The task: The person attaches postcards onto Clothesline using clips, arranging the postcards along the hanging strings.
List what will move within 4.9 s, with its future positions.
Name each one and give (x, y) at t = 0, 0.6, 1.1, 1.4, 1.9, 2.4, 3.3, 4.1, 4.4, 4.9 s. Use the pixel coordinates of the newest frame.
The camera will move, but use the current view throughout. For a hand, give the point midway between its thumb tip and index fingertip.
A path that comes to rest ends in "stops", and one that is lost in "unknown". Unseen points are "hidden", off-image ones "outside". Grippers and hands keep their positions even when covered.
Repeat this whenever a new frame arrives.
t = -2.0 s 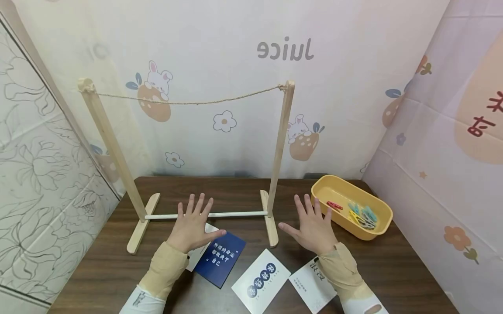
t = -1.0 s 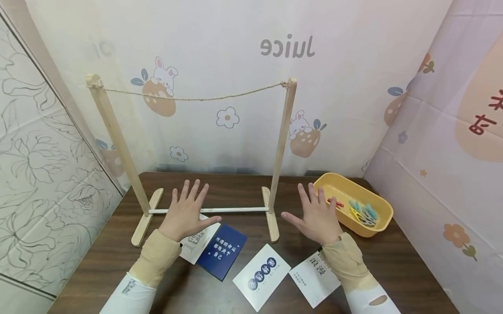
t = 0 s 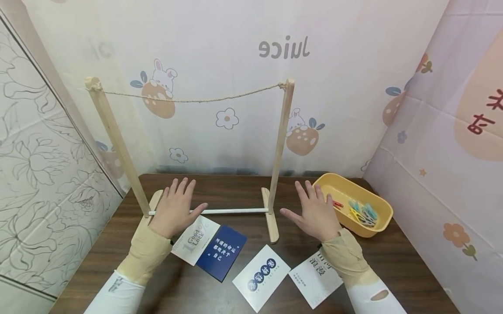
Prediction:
left hand: (205, 193) (191, 185) (180, 185) (173, 182) (163, 181) (154, 178) (140, 169) (126, 163) (129, 163) (136, 166)
right hand: (299, 197) (300, 195) (297, 193) (295, 191) (294, 187) (291, 182) (282, 176) (281, 174) (280, 176) (279, 179)

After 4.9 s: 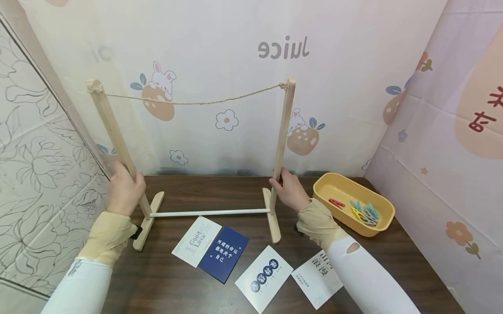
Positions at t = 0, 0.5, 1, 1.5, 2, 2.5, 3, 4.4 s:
wooden clothesline rack with string: (210, 213) (212, 213) (217, 214) (222, 217) (225, 219) stops
left hand: (137, 168) (142, 170) (147, 172) (151, 173) (155, 177) stops
right hand: (280, 179) (284, 180) (289, 182) (295, 184) (301, 188) (305, 192) (305, 195) (331, 197)

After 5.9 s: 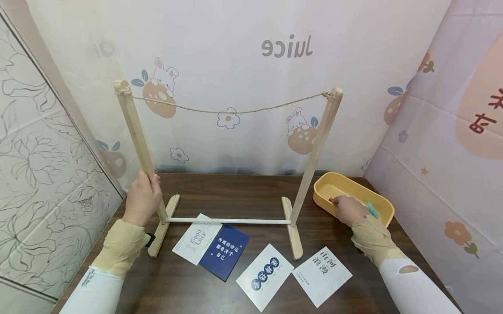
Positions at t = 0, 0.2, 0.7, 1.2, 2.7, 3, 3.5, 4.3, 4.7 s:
yellow plastic basket: (354, 202) (353, 204) (351, 208) (341, 213) (335, 219) (335, 219) stops
left hand: (160, 176) (160, 175) (160, 175) (160, 175) (160, 176) (160, 177) (153, 169) (169, 186) (185, 199)
right hand: (344, 208) (344, 209) (336, 211) (324, 215) (316, 213) (317, 210) (323, 204) (329, 201) (330, 205)

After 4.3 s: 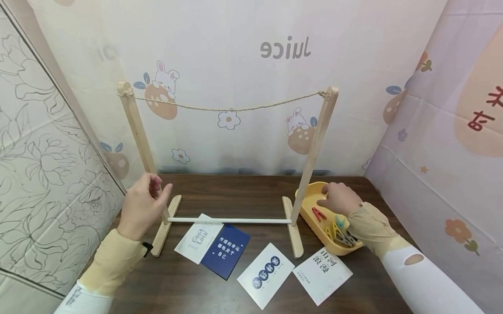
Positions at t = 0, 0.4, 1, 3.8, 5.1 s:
white Good Luck postcard: (199, 239) (199, 239) (199, 239) (195, 248) (188, 241)
red clothes clip: (319, 214) (319, 214) (319, 214) (319, 208) (322, 200)
left hand: (171, 186) (186, 199) (198, 217) (199, 253) (199, 233)
right hand: (329, 200) (330, 204) (328, 209) (331, 213) (331, 203)

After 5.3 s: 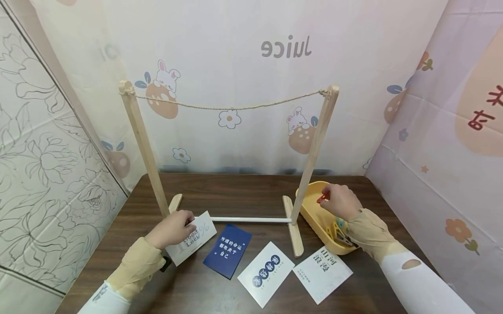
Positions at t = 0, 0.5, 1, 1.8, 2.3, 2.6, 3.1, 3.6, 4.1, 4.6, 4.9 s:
white Good Luck postcard: (191, 237) (197, 228) (198, 228) (202, 216) (200, 208) (198, 206) (195, 201) (192, 195) (189, 191) (187, 184) (186, 181)
red clothes clip: (323, 197) (325, 193) (321, 191) (310, 195) (299, 192) (291, 191) (280, 182) (265, 174) (257, 163) (244, 154) (237, 149)
left hand: (201, 229) (205, 222) (206, 221) (204, 210) (200, 204) (198, 202) (193, 197) (190, 192) (186, 187) (184, 179) (182, 176)
right hand: (330, 200) (328, 195) (325, 195) (317, 197) (307, 194) (301, 194) (291, 185) (277, 175) (268, 165) (256, 154) (249, 148)

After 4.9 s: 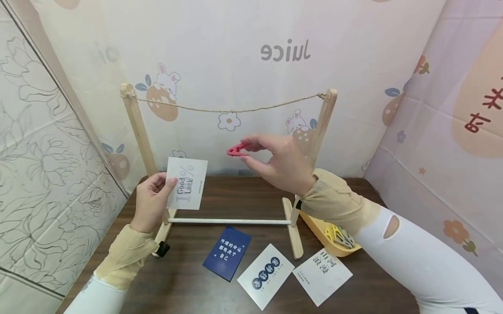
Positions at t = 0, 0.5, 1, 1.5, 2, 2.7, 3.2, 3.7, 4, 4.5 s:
white Good Luck postcard: (186, 183) (180, 175) (174, 168) (167, 160) (163, 154) (159, 143) (156, 139) stops
red clothes clip: (237, 151) (225, 140) (208, 132) (197, 125) (189, 114) (177, 106) (165, 101) (160, 102) stops
left hand: (181, 178) (175, 171) (169, 162) (162, 154) (157, 146) (153, 136) (151, 133) (149, 130) stops
right hand: (249, 150) (237, 140) (220, 131) (209, 124) (201, 113) (188, 105) (177, 100) (171, 97) stops

